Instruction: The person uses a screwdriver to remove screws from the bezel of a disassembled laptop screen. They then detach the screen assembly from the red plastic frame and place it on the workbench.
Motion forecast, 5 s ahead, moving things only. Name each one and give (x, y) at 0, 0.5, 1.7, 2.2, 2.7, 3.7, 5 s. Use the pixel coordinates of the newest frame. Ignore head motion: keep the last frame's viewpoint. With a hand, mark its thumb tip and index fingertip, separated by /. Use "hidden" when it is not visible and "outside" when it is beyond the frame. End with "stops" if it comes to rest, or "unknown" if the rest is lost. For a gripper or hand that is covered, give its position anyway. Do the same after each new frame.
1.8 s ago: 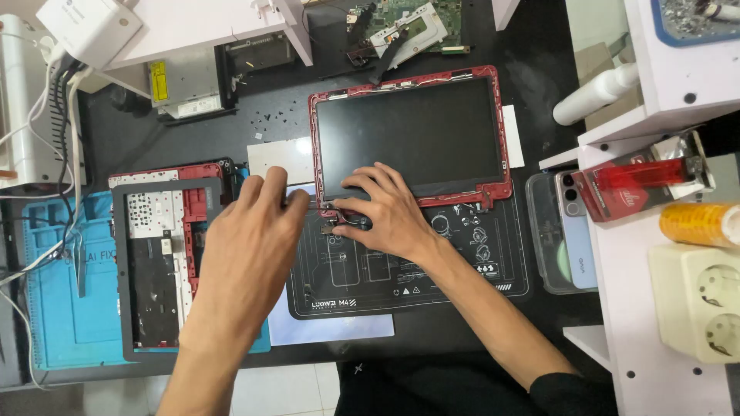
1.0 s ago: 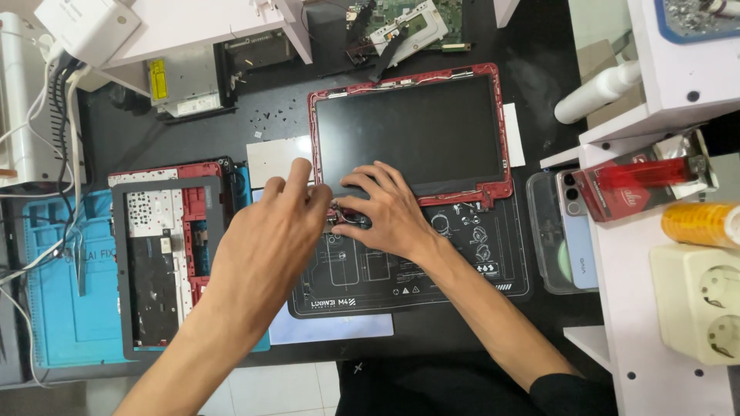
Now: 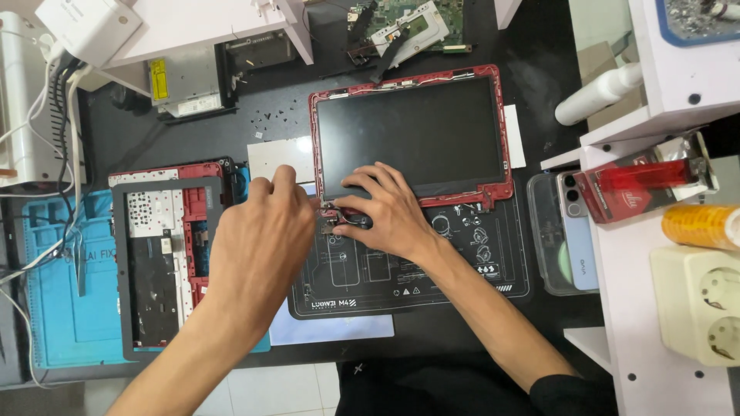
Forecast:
black-handled screwdriver: hidden (321, 210) hidden hidden (279, 212) (284, 239) (289, 238)
left hand: (295, 213)/(280, 208) (307, 211)/(283, 204) (293, 227)/(290, 220) (297, 232)/(290, 238) (245, 235)/(248, 222) (258, 249)/(259, 255) (263, 244)/(260, 247)
right hand: (336, 234)/(339, 206) (337, 234)/(338, 206) (339, 233)/(338, 206) (344, 229)/(341, 205) (338, 240)/(342, 201) (351, 207)/(348, 197) (347, 218)/(347, 211)

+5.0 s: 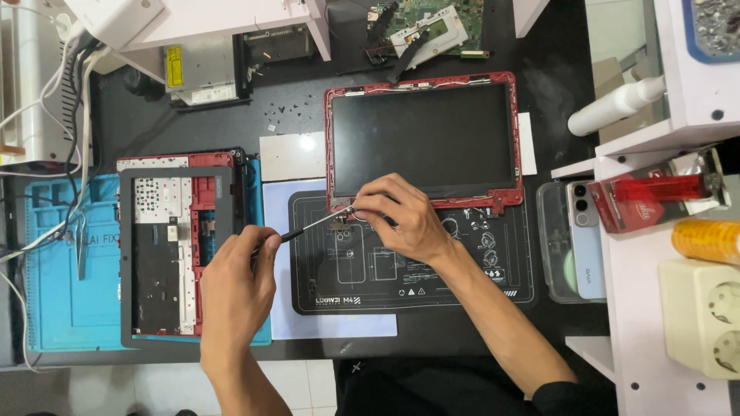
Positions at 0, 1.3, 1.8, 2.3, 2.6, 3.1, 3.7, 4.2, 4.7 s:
black-handled screwdriver: (301, 231) (290, 235) (283, 227) (279, 220) (278, 203) (284, 198) (290, 193) (298, 188) (312, 187)
left hand: (275, 236)/(271, 238) (261, 241)/(259, 240) (253, 233)/(249, 232) (259, 226)/(249, 221) (265, 204)/(252, 208) (272, 198)/(257, 207) (283, 195)/(264, 202) (297, 197)/(285, 179) (284, 200)/(283, 185)
right hand: (357, 215)/(359, 207) (369, 204)/(366, 198) (362, 207)/(363, 202) (351, 222)/(347, 193) (343, 235)/(339, 207) stops

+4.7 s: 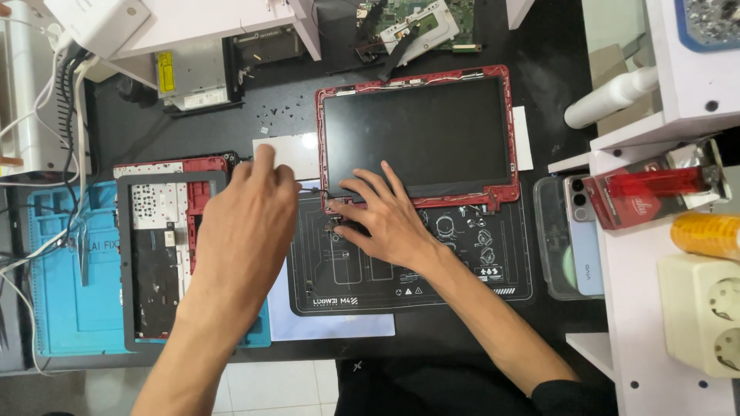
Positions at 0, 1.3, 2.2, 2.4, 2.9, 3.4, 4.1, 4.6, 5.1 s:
black-handled screwdriver: (302, 190) (312, 189) (286, 213) (287, 216) (284, 220) (287, 221) stops
left hand: (274, 203)/(272, 188) (296, 185)/(275, 177) (269, 220)/(258, 211) (263, 223)/(258, 213) (259, 228)/(253, 217) (260, 230)/(256, 218) (265, 232)/(259, 220) (266, 232)/(261, 222) (271, 230)/(266, 221)
right hand: (338, 233)/(332, 210) (336, 234)/(330, 208) (347, 212)/(343, 195) (351, 209)/(351, 195) (351, 219)/(353, 204) (352, 219)/(354, 207) (350, 225)/(352, 209) (350, 221)/(350, 211) (355, 210)/(351, 205)

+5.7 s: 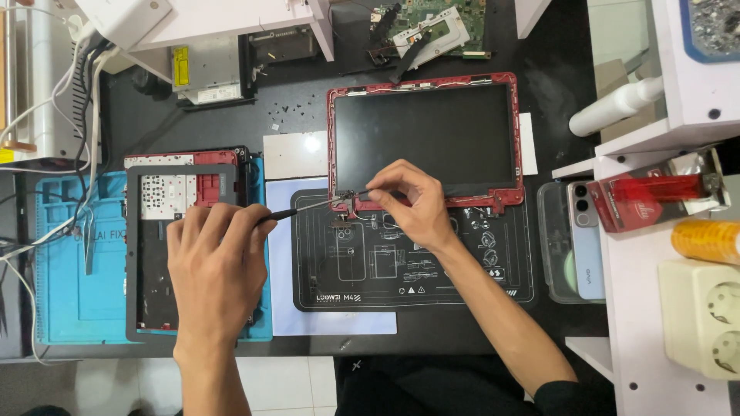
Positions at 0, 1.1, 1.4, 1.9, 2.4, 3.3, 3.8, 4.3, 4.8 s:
black-handled screwdriver: (295, 211) (291, 212) (285, 216) (289, 209) (305, 209) (313, 203) (318, 204) (324, 206) (309, 209)
left hand: (269, 222)/(264, 213) (264, 221)/(258, 214) (265, 227)/(257, 218) (263, 219)/(269, 212) (293, 219)/(280, 209) (299, 207)/(273, 211) (306, 210)/(310, 196) (307, 208)/(278, 200) (296, 216)/(295, 201)
right hand: (371, 195)/(370, 188) (370, 198)/(368, 192) (360, 209)/(352, 190) (355, 219)/(351, 204) stops

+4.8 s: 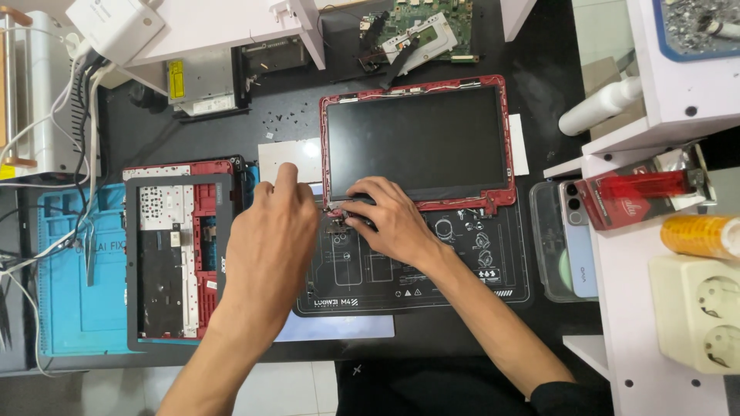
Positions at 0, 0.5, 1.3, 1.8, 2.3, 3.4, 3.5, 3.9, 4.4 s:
black-handled screwdriver: (303, 212) (288, 214) (293, 205) (286, 205) (283, 193) (349, 154) stops
left hand: (290, 219)/(288, 205) (277, 215)/(263, 220) (316, 224)/(305, 246) (319, 228)/(306, 247) (308, 215)/(299, 233) (326, 158)/(329, 148) stops
right hand: (351, 223)/(344, 207) (347, 238)/(341, 218) (429, 152)/(428, 141) (527, 112)/(515, 110) (506, 118)/(507, 113) (383, 80)/(379, 59) (382, 80)/(382, 57) (380, 72)/(387, 59) (381, 73)/(384, 45)

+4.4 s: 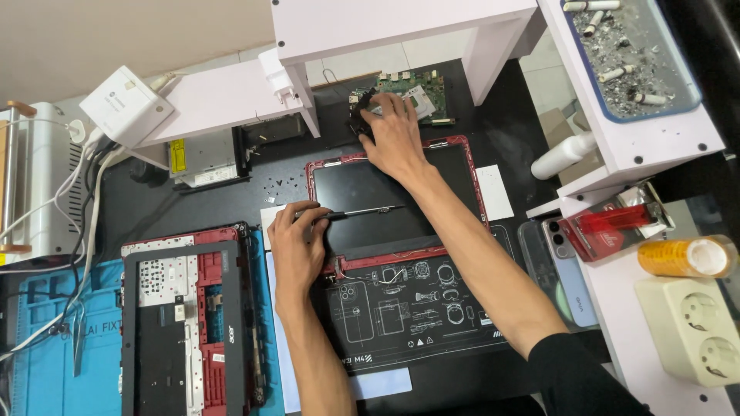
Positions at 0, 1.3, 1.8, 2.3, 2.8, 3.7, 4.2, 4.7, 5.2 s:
short black plastic hinge cover: (363, 104) (356, 114) (356, 119) (354, 126) (358, 132) (340, 131) (344, 134) (340, 172) (354, 185)
small metal hinge bracket: (358, 125) (360, 128) (362, 133) (366, 136) hidden hidden hidden (359, 174) (370, 179)
left hand: (324, 221)/(327, 211) (325, 222)/(326, 212) (324, 222)/(325, 212) (324, 222)/(323, 212) (322, 222)/(323, 212) (322, 222)/(322, 211) (324, 222)/(322, 212) (342, 203)/(322, 173) (348, 201)/(345, 183)
right hand: (364, 138)/(364, 114) (355, 138)/(369, 116) (360, 143)/(370, 121) (363, 142)/(366, 121) (360, 132)/(376, 129) (340, 114)/(360, 135) (352, 118)/(363, 138) (360, 189)/(367, 163) (370, 189)/(376, 170)

